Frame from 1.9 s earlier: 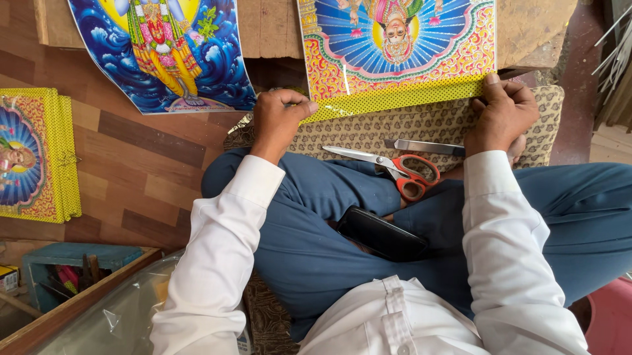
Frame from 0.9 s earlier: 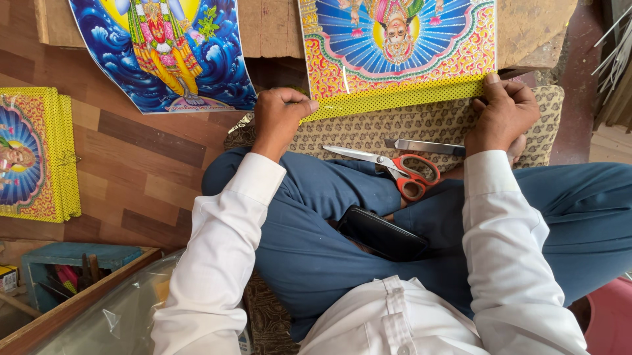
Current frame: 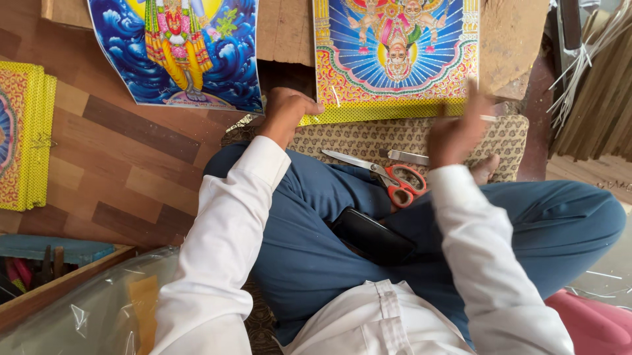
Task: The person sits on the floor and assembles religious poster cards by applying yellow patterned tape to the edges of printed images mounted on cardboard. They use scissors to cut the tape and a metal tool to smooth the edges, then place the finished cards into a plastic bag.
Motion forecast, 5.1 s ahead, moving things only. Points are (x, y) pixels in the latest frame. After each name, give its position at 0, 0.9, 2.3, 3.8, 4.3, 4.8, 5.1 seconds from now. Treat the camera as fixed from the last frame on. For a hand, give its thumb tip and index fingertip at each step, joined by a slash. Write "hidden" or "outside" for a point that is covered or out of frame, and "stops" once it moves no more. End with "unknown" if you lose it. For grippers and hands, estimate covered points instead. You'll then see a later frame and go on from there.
orange-handled scissors: (385, 175) (385, 175) (351, 196) (332, 173) (333, 167) stops
left hand: (318, 108)/(311, 107) (324, 109)/(318, 106) (311, 104)/(332, 78) stops
right hand: (441, 107)/(465, 83) (423, 117)/(472, 86) (360, 193)/(338, 205) (326, 172)/(324, 188) (330, 164)/(320, 173) (327, 158)/(324, 175) (325, 160)/(326, 178)

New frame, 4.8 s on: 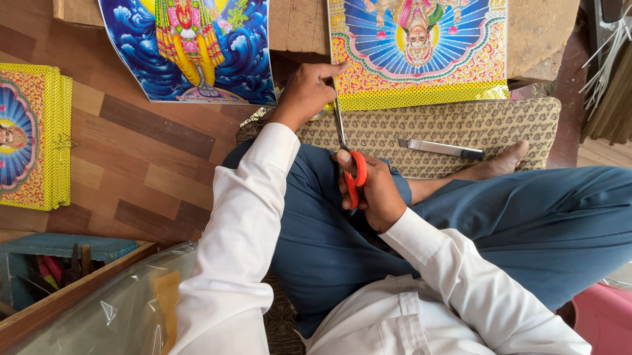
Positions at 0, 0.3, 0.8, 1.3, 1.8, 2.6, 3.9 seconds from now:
Kuber Lakshmi poster card: (418, 30) (418, 30) (418, 30) (418, 30) (418, 30) outside (538, 10)
orange-handled scissors: (346, 155) (346, 157) (389, 166) (423, 157) stops
left hand: (328, 94)/(346, 65) (327, 94)/(345, 66) (327, 92)/(345, 66) (331, 100)/(352, 65) (314, 5)/outside (418, 90)/(410, 58) (467, 90)/(468, 94)
right hand: (344, 151)/(340, 168) (342, 153)/(343, 172) (403, 187)/(401, 168) (482, 77)/(495, 56) (472, 84)/(485, 52) (471, 87)/(486, 51) (544, 95)/(539, 86)

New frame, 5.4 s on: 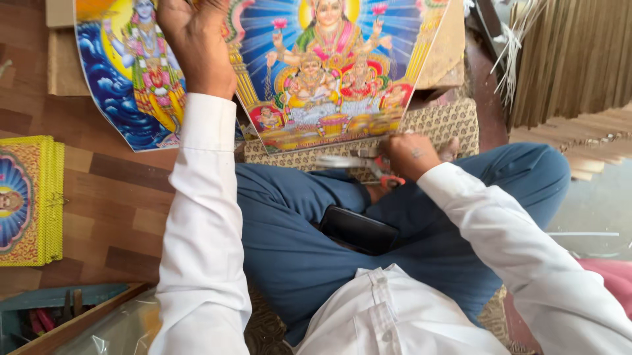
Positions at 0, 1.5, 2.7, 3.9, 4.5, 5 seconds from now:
Kuber Lakshmi poster card: (331, 54) (333, 54) (329, 63) (329, 64) (334, 61) (328, 69)
metal utility knife with black end: (375, 154) (483, 70) (409, 8) (375, 67) (364, 174) (364, 160)
left hand: outside outside outside outside outside/(196, 17) outside
right hand: (390, 162)/(391, 155) (469, 17)/(434, 24) outside (364, 2)/outside (378, 169)/(377, 163) (369, 4)/outside

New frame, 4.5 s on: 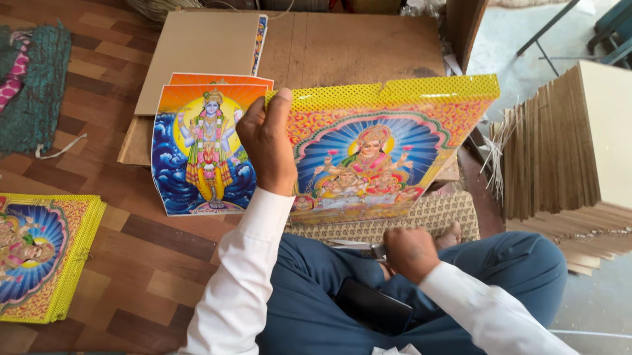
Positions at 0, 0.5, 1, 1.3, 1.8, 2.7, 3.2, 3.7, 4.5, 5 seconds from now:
Kuber Lakshmi poster card: (367, 158) (369, 162) (383, 166) (382, 165) (381, 164) (368, 164) (374, 170) (370, 168) (368, 176) (367, 183)
metal utility knife with black end: (382, 251) (379, 235) stops
left hand: (281, 95)/(283, 124) (250, 105)/(260, 107) (375, 123)/(381, 94) (370, 121)/(381, 97) (374, 116)/(380, 95) (285, 123)/(280, 119) (309, 119)/(269, 85) (373, 113)/(370, 100) (368, 122)/(390, 105) (390, 111)/(382, 123)
right hand: (393, 248)/(393, 243) (400, 127)/(400, 107) (405, 122)/(408, 103) (407, 120)/(410, 97) (409, 117)/(411, 96) (474, 107)/(472, 97) (490, 103)/(477, 92) (402, 170)/(427, 168) (347, 197)/(367, 183) (388, 141)/(402, 116)

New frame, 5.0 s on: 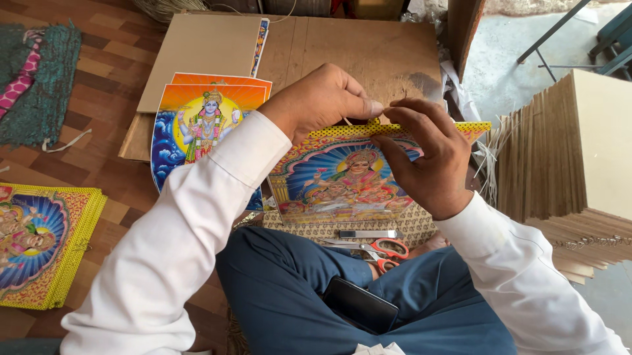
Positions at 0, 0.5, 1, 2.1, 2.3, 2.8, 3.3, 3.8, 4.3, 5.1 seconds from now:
Kuber Lakshmi poster card: (355, 177) (357, 180) (356, 182) (356, 180) (356, 180) (356, 182) (360, 181) (368, 168) (355, 125) (355, 124)
left hand: (380, 109)/(373, 120) (379, 122)/(366, 136) (375, 122)/(372, 125) (373, 117)/(372, 117) (371, 114)/(365, 118) (366, 134)/(365, 133) (374, 141)/(374, 125) (327, 138)/(276, 100) (294, 153)/(295, 159) (309, 185)/(304, 185)
right hand: (376, 137)/(389, 112) (383, 149)/(390, 131) (382, 150)/(386, 132) (385, 145)/(385, 132) (386, 144)/(385, 132) (386, 152)/(379, 129) (387, 143)/(390, 130) (470, 127)/(472, 105) (413, 171)/(410, 166) (414, 177)/(412, 183)

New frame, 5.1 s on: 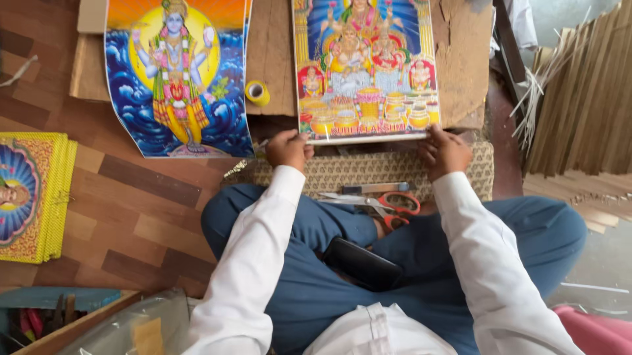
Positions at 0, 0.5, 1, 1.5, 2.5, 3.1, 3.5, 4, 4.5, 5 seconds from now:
Kuber Lakshmi poster card: (365, 54) (365, 61) (366, 64) (362, 73) (367, 77) stops
roll of yellow patterned tape: (258, 94) (258, 94) (258, 94) (258, 94) (259, 101) (357, 158) (374, 174) (380, 174) hidden hidden
left hand: (305, 135)/(300, 133) (301, 139)/(300, 132) (301, 138)/(300, 131) (305, 138)/(300, 133) (280, 126)/(262, 111) (355, 172)/(356, 157) (375, 190)/(371, 177) (390, 189)/(374, 180) (314, 162)/(287, 166) (309, 150)/(305, 148)
right hand: (437, 126)/(433, 132) (433, 130)/(433, 132) (434, 132)/(435, 129) (431, 133)/(433, 129) (431, 139)/(440, 131) (416, 157)/(416, 145) (390, 180)/(387, 169) (392, 171)/(396, 172) (443, 143)/(444, 147) (443, 138)/(444, 142)

